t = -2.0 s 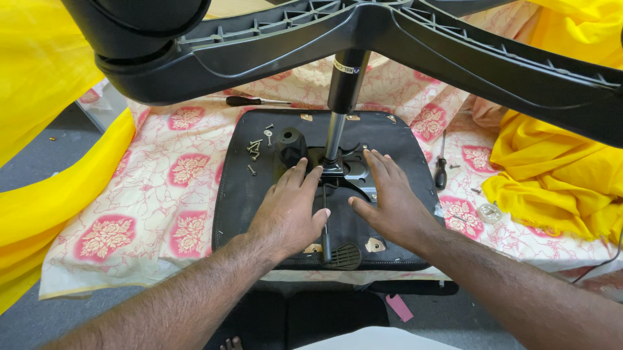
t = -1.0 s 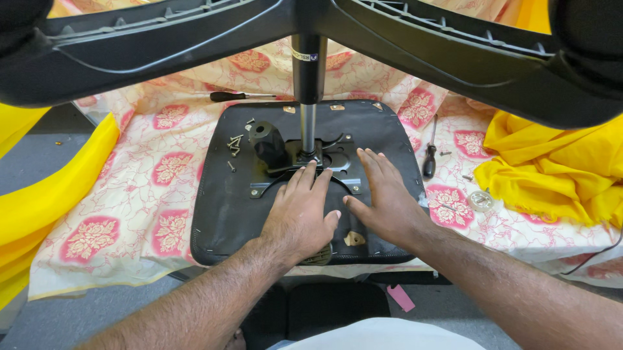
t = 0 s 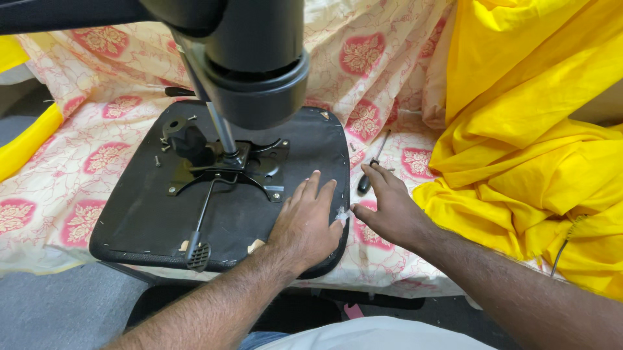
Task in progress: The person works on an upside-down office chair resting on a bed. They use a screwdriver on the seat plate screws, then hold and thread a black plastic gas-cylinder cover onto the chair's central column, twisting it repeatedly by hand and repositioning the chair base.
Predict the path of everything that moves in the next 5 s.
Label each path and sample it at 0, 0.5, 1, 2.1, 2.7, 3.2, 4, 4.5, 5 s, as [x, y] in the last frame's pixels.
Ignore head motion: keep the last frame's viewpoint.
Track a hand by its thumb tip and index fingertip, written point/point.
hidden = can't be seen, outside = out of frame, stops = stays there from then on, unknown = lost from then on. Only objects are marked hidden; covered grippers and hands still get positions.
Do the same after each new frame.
black-handled screwdriver: [372, 170] [372, 170] [370, 169] [376, 142] [319, 177] [228, 178] [144, 172] [148, 153] [141, 135]
left hand: [337, 224]/[328, 179] [337, 227]/[322, 190] [336, 231]/[318, 199] [334, 226]/[319, 180] [266, 207]/[247, 230] [175, 218]/[178, 226] [173, 213]/[178, 210] [172, 179]/[181, 177] [161, 156]/[168, 147]
right hand: [355, 210]/[366, 165] [358, 198]/[358, 169] [350, 205]/[352, 181] [389, 138]/[403, 115] [376, 143]/[388, 142] [267, 150]/[286, 138] [120, 150]/[135, 117] [135, 134]/[140, 102] [120, 112]/[140, 90]

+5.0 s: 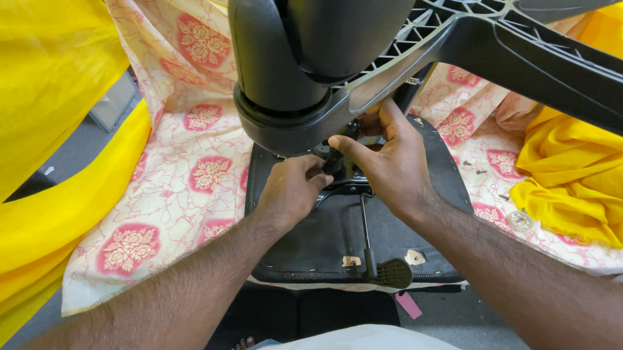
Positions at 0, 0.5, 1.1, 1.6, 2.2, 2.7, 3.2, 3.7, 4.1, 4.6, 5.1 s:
black-handled screwdriver: [336, 161] [336, 158] [333, 160] [333, 159] [331, 157] [331, 153] [318, 158] [318, 155] [316, 150] stops
left hand: [328, 178]/[323, 167] [330, 177]/[323, 170] [331, 171]/[328, 156] [331, 164]/[330, 149] [341, 157]/[339, 148] [344, 157]/[333, 146] [344, 159]/[333, 136] [333, 156]/[323, 145] [341, 157]/[307, 150] [338, 151]/[325, 143] [337, 147]/[332, 137]
right hand: [336, 141]/[352, 119] [333, 147]/[351, 125] [326, 153]/[348, 131] [337, 149]/[359, 131] [341, 148]/[337, 124] [342, 146]/[332, 120] [318, 144]/[305, 133] [329, 134]/[313, 120] [322, 131]/[310, 122] [332, 129]/[321, 118] [327, 128]/[318, 120]

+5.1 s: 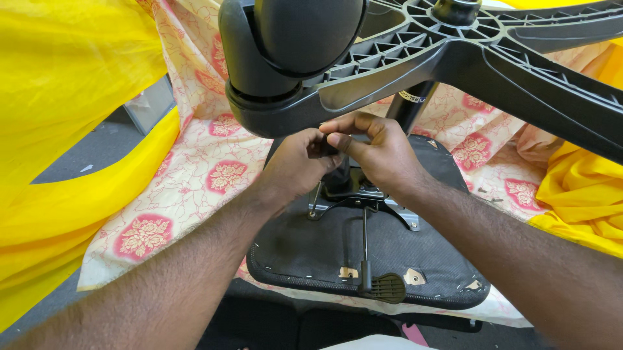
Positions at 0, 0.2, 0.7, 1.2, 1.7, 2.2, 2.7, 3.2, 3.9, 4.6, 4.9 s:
black-handled screwdriver: [324, 156] [325, 156] [325, 153] [323, 153] [321, 157] [331, 164] [337, 163] [331, 166] [325, 173] stops
left hand: [342, 157]/[338, 148] [335, 161]/[328, 155] [343, 156]/[339, 142] [342, 158]/[340, 142] [339, 156]/[343, 150] [351, 169]/[335, 157] [348, 167]/[343, 153] [344, 165]/[332, 152] [349, 168]/[346, 149] [349, 157]/[350, 137] [350, 161]/[349, 147]
right hand: [332, 138]/[325, 131] [336, 138]/[326, 132] [334, 137]/[330, 131] [334, 138]/[332, 133] [334, 137]/[328, 130] [336, 147]/[334, 140] [349, 152]/[336, 142] [336, 146]/[334, 141] [334, 143]/[337, 142] [335, 139]/[338, 135] [343, 144]/[340, 133]

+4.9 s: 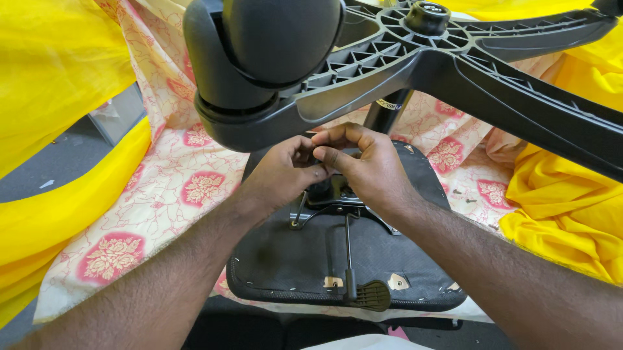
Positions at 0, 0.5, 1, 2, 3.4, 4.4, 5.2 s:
black-handled screwdriver: [307, 185] [314, 174] [322, 171] [309, 194] [308, 163] stops
left hand: [329, 169]/[328, 155] [332, 182]/[316, 168] [325, 171]/[326, 158] [358, 113]/[357, 129] [322, 168]/[310, 154] [315, 166]/[322, 156] [320, 168]/[322, 159]
right hand: [320, 153]/[318, 141] [325, 161]/[324, 154] [341, 151]/[329, 142] [331, 153]/[326, 143] [312, 146]/[306, 138] [315, 152]/[312, 136] [314, 151]/[311, 134]

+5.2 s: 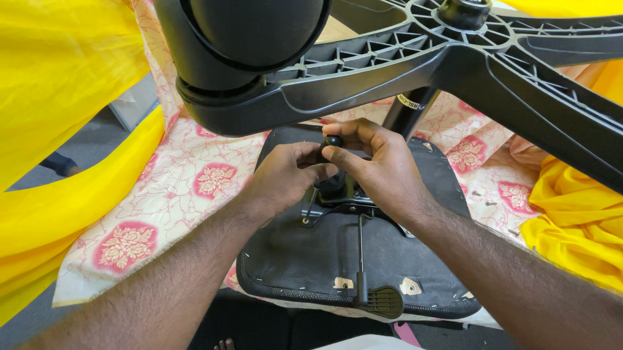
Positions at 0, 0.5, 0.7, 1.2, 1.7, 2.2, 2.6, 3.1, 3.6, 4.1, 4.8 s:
left hand: [335, 168]/[337, 157] [341, 165]/[340, 156] [337, 168]/[333, 155] [339, 170]/[338, 144] [330, 166]/[326, 149] [329, 165]/[326, 150] [337, 172]/[321, 157] [333, 162]/[332, 152] [343, 169]/[340, 153] [342, 167]/[336, 151] [331, 165]/[334, 145]
right hand: [330, 151]/[327, 133] [337, 137]/[333, 123] [334, 141]/[326, 132] [325, 148]/[318, 138] [332, 143]/[319, 135] [331, 141]/[321, 128] [326, 149]/[322, 139] [342, 137]/[333, 130] [329, 142]/[329, 137] [338, 144]/[338, 136] [334, 145]/[331, 133]

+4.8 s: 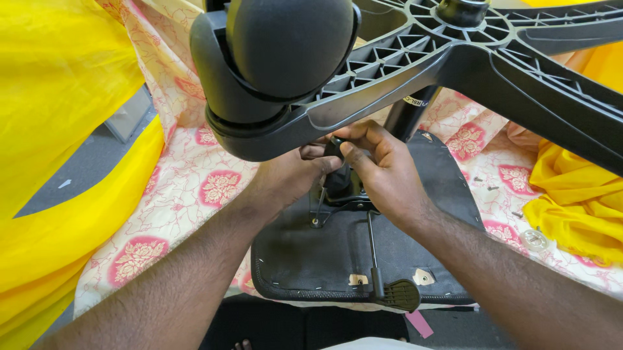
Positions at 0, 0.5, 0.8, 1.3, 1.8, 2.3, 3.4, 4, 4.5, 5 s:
left hand: [338, 165]/[339, 145] [349, 167]/[345, 153] [345, 167]/[339, 149] [347, 163]/[347, 146] [352, 168]/[339, 152] [340, 163]/[334, 148] [349, 162]/[340, 148] [342, 163]/[339, 148] [358, 165]/[347, 142] [343, 164]/[333, 143]

